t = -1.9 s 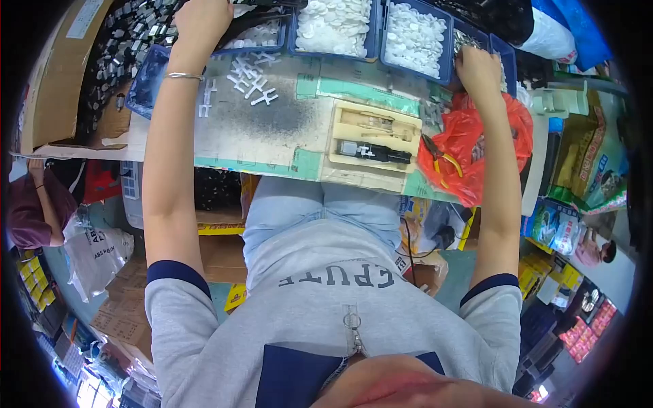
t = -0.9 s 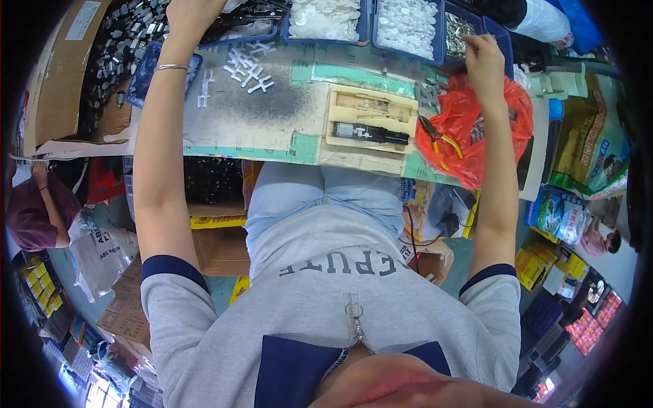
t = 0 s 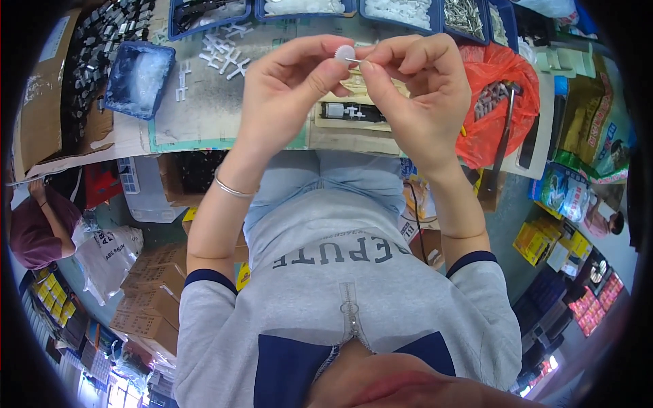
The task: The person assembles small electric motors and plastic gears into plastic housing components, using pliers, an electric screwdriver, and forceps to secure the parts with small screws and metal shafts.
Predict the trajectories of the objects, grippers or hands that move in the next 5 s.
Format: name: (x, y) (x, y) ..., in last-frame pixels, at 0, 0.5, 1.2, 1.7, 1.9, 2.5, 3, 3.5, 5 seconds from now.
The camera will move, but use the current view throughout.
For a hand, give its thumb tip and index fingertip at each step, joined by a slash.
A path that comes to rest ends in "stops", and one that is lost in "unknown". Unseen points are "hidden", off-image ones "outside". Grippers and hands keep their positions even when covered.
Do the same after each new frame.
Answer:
small white plastic gear: (345, 55) (353, 74) (364, 116) (371, 141) (368, 140) (366, 113) (367, 112) (366, 113) (363, 119)
thin metal shaft: (354, 61) (364, 78) (362, 106) hidden hidden hidden hidden hidden hidden
left hand: (338, 65)/(345, 41) (348, 84)/(354, 62) (355, 123)/(361, 109) (364, 148)/(366, 139) (360, 151)/(361, 139) (350, 136)/(359, 119) (351, 137)/(361, 117) (348, 140)/(362, 118) (345, 158)/(365, 128)
right hand: (367, 68)/(399, 66) (375, 86)/(407, 93) (370, 124)/(368, 105) (378, 154)/(382, 144) (382, 148)/(385, 141) (377, 122)/(380, 119) (377, 123)/(381, 119) (379, 123)/(381, 119) (384, 130)/(371, 112)

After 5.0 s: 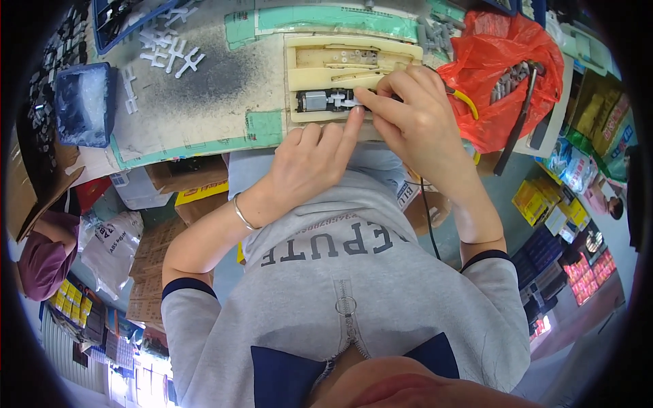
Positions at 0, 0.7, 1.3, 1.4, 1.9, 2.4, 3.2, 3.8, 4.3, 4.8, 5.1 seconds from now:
white plastic piston rod: hidden hidden hidden hidden hidden hidden (139, 216) (263, 208) (386, 97) (365, 101) (364, 93)
grey plastic cylinder: hidden hidden (461, 35) (466, 34) (404, 47) (330, 59) (189, 238) (294, 237) (412, 119) (389, 109) (389, 98)
left hand: (333, 144)/(356, 110) (187, 74)/(179, 57) (182, 64)/(179, 44) (186, 63)/(178, 32) (82, 131)/(78, 121) (95, 104)/(95, 98) (155, 167)/(137, 145) (270, 174)/(268, 152) (331, 119)/(342, 102) (335, 114)/(349, 97) (339, 109)/(349, 91)
right hand: (379, 114)/(363, 94) (441, 46)/(444, 35) (457, 36)/(464, 25) (465, 36)/(469, 27) (420, 50)/(428, 26) (382, 58)/(383, 29) (280, 173)/(258, 113) (333, 193)/(331, 159) (411, 119)/(419, 101) (388, 116)/(392, 95) (392, 104)/(399, 82)

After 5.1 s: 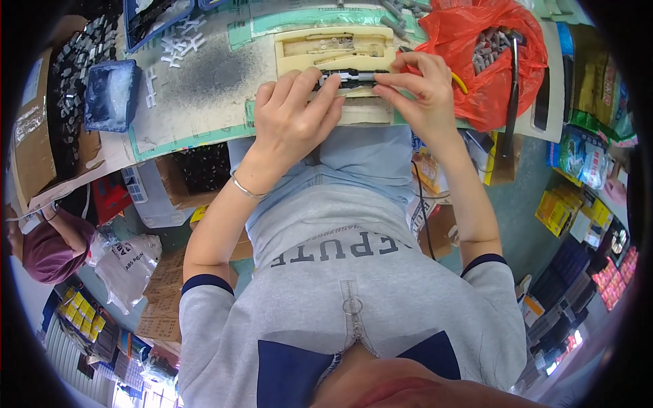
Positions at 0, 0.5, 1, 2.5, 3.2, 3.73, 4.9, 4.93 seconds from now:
black plastic housing cover: hidden outside (333, 46) (349, 149) (348, 83) (353, 81) stops
small hammer: (513, 85) (513, 85) (513, 85) (513, 85) (513, 90) (529, 54) (385, 59) (389, 52)
left hand: (332, 101)/(336, 80) (166, 18)/(167, 2) (309, 52)/(319, 37) (328, 164)/(332, 148) (325, 97)/(330, 80) (325, 97)/(336, 79) stops
right hand: (382, 94)/(384, 71) (409, 88)/(412, 76) (345, 43)/(346, 17) (383, 157)/(383, 141) (515, 59)/(525, 52) (527, 43)/(530, 41) (382, 72)/(375, 59) (386, 68)/(380, 56)

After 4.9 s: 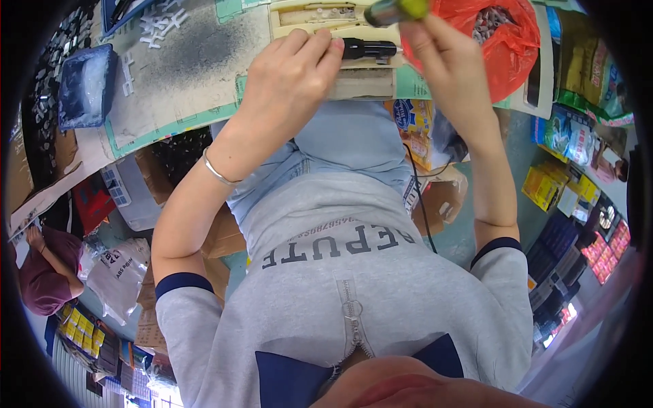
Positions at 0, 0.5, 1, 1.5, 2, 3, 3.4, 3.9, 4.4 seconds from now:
black plastic housing base: (352, 53) (352, 53) (352, 53) (352, 53) (353, 51) (323, 46) (334, 44) (204, 170) hidden
black plastic housing cover: (354, 48) (324, 49) (331, 50) (339, 50) (355, 47) (327, 40) (341, 40) (206, 166) hidden
small hammer: (406, 16) (341, 39) (292, 65) outside (519, 66) stops
yellow-handled pliers: hidden hidden hidden hidden (425, 47) (389, 72) (390, 70) (447, 59) (447, 61)
left hand: (324, 66)/(338, 44) (348, 106)/(350, 83) (348, 111)/(350, 95) (344, 108)/(349, 88) (350, 62)/(349, 30) (338, 53)/(338, 24) (331, 56)/(332, 26) (216, 151)/(225, 148) (220, 146)/(218, 146)
right hand: (396, 35)/(387, 25) (355, 41)/(355, 32) (319, 63)/(311, 37) outside (462, 61)/(468, 55) (381, 110)/(392, 114) (369, 112)/(375, 112) (431, 79)/(444, 88) (451, 34)/(468, 35)

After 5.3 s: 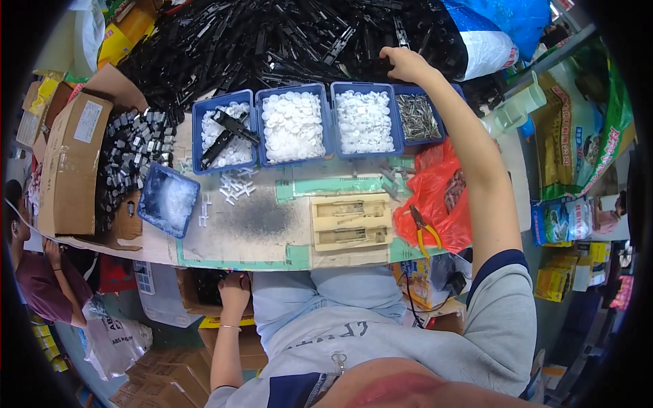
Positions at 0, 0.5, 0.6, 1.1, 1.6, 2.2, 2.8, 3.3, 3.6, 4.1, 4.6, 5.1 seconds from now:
black plastic housing base: hidden hidden hidden (362, 183) (351, 229) stops
handful of small motors: hidden hidden hidden hidden hidden hidden (138, 196) (172, 247) (226, 248) (262, 214) (269, 208) (269, 208)
left hand: (244, 279)/(242, 277) (284, 303)/(280, 288) (292, 300)/(291, 284) (306, 208)/(320, 202) (324, 246)/(326, 236) (124, 161)/(109, 162) (144, 191)/(133, 189) (176, 236)/(168, 232) (231, 236)/(222, 231) (232, 227)/(224, 210) (202, 246)/(199, 242) (210, 243)/(211, 232)
right hand: (391, 75)/(384, 59) (384, 58)/(382, 54) (381, 49)/(381, 46) (403, 174)/(395, 165) (377, 240)/(374, 230) (378, 238)/(378, 234) (378, 236)/(379, 231) (379, 241)/(380, 231) (331, 241)/(329, 224) (283, 215)/(269, 192) (290, 231)/(273, 212) (337, 248)/(335, 238)

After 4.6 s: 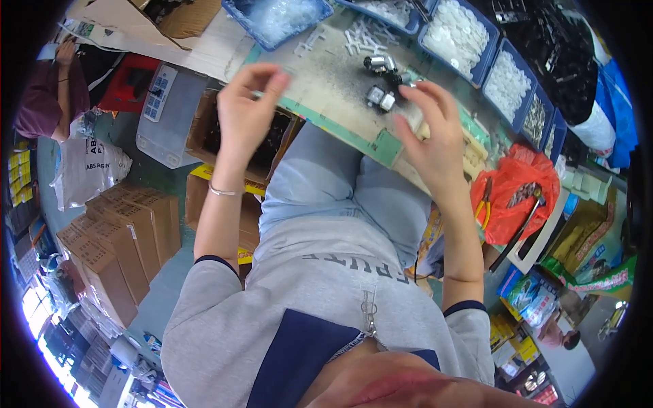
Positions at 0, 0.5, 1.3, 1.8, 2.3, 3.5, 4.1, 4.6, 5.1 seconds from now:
small white plastic gear: hidden hidden hidden hidden hidden hidden (499, 131) (449, 172) (433, 158)
thin metal shaft: hidden hidden hidden hidden hidden (519, 117) (510, 140) hidden hidden
left hand: (281, 74)/(278, 69) (304, 73)/(310, 63) (242, 48)/(231, 37) (386, 82)/(392, 61) (401, 155)/(418, 144) (494, 83)/(497, 82) (493, 125)/(499, 121) (433, 185)/(444, 183) (413, 166)/(426, 158)
right hand: (401, 117)/(405, 87) (427, 164)/(434, 154) (426, 157)/(430, 150) (479, 146)/(488, 134) (528, 115)/(532, 119) (526, 117)/(526, 115) (507, 146)/(520, 156) (454, 179)/(457, 179) (439, 161)/(445, 156)

